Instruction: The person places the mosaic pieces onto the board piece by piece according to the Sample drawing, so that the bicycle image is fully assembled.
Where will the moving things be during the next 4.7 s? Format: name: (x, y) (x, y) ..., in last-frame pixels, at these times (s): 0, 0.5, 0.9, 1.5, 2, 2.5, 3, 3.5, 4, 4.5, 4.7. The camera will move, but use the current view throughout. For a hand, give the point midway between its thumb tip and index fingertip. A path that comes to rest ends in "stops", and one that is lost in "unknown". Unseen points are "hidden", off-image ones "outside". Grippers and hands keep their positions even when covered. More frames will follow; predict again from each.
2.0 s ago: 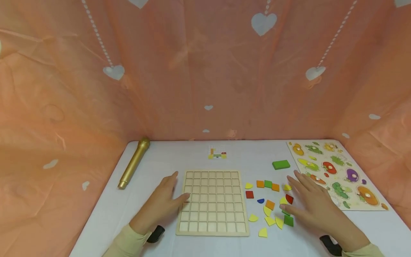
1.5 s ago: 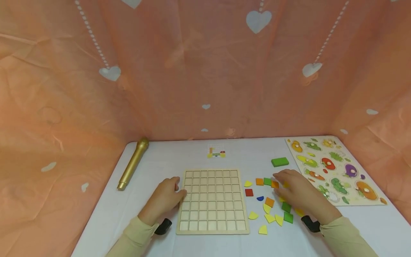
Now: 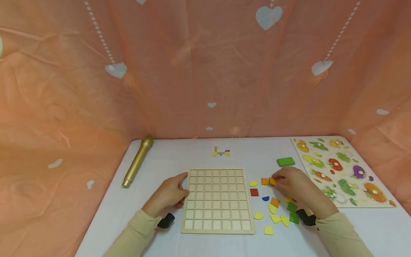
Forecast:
orange square tile: (273, 181) (229, 175) (206, 180) (200, 186) stops
right hand: (270, 184) (227, 176) (205, 181) (197, 187) (197, 188) (197, 188) (197, 188) (231, 188) (270, 202) stops

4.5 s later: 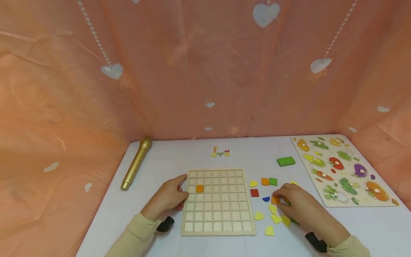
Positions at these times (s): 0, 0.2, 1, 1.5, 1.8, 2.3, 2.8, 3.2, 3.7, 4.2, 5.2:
orange square tile: (275, 200) (275, 199) (235, 190) (202, 192) (198, 196) stops
right hand: (271, 203) (271, 203) (233, 192) (200, 193) (197, 196) (197, 197) (197, 198) (197, 198) (199, 197) (240, 182) (260, 183)

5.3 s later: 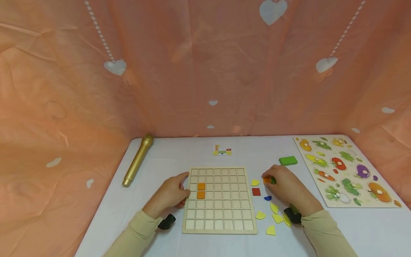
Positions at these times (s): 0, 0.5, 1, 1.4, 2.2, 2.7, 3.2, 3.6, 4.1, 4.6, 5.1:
orange square tile: (267, 180) (267, 180) (260, 182) (222, 184) (199, 203) stops
right hand: (261, 183) (261, 184) (254, 183) (219, 185) (196, 203) (196, 204) (196, 205) (196, 206) (200, 203) (238, 198) (271, 207)

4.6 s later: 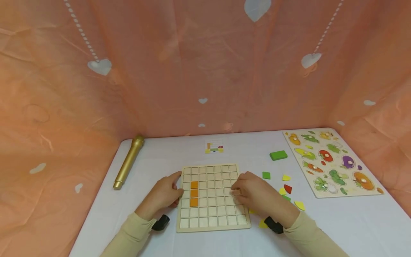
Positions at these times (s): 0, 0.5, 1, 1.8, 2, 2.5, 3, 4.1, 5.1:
yellow quarter-circle tile: (270, 212) (270, 212) (269, 212) (257, 202) (237, 191) (204, 181) (201, 183) stops
right hand: (232, 195) (263, 201) (263, 215) (250, 205) (232, 195) (199, 184) (197, 185) (198, 185) (231, 187)

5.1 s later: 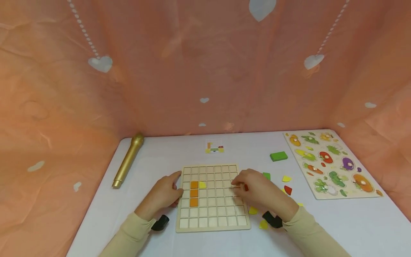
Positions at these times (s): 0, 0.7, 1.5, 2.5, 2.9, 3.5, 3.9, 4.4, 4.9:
yellow quarter-circle tile: hidden (264, 203) (266, 204) (185, 210) stops
right hand: (232, 188) (261, 205) (262, 207) (185, 212) (183, 215) (183, 215) (183, 215) (192, 210) (252, 201)

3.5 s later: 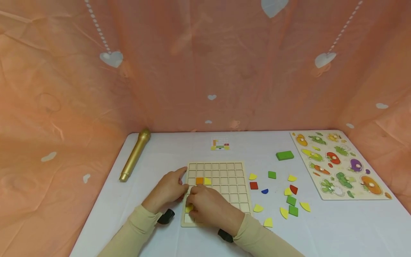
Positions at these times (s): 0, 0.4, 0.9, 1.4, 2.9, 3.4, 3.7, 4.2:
yellow quarter-circle tile: (268, 223) (268, 223) (268, 223) (268, 223) (265, 218) (264, 218) (259, 214) (235, 199)
right hand: (188, 210) (188, 211) (197, 205) (257, 199) (261, 223) (259, 223) (256, 217) (232, 202)

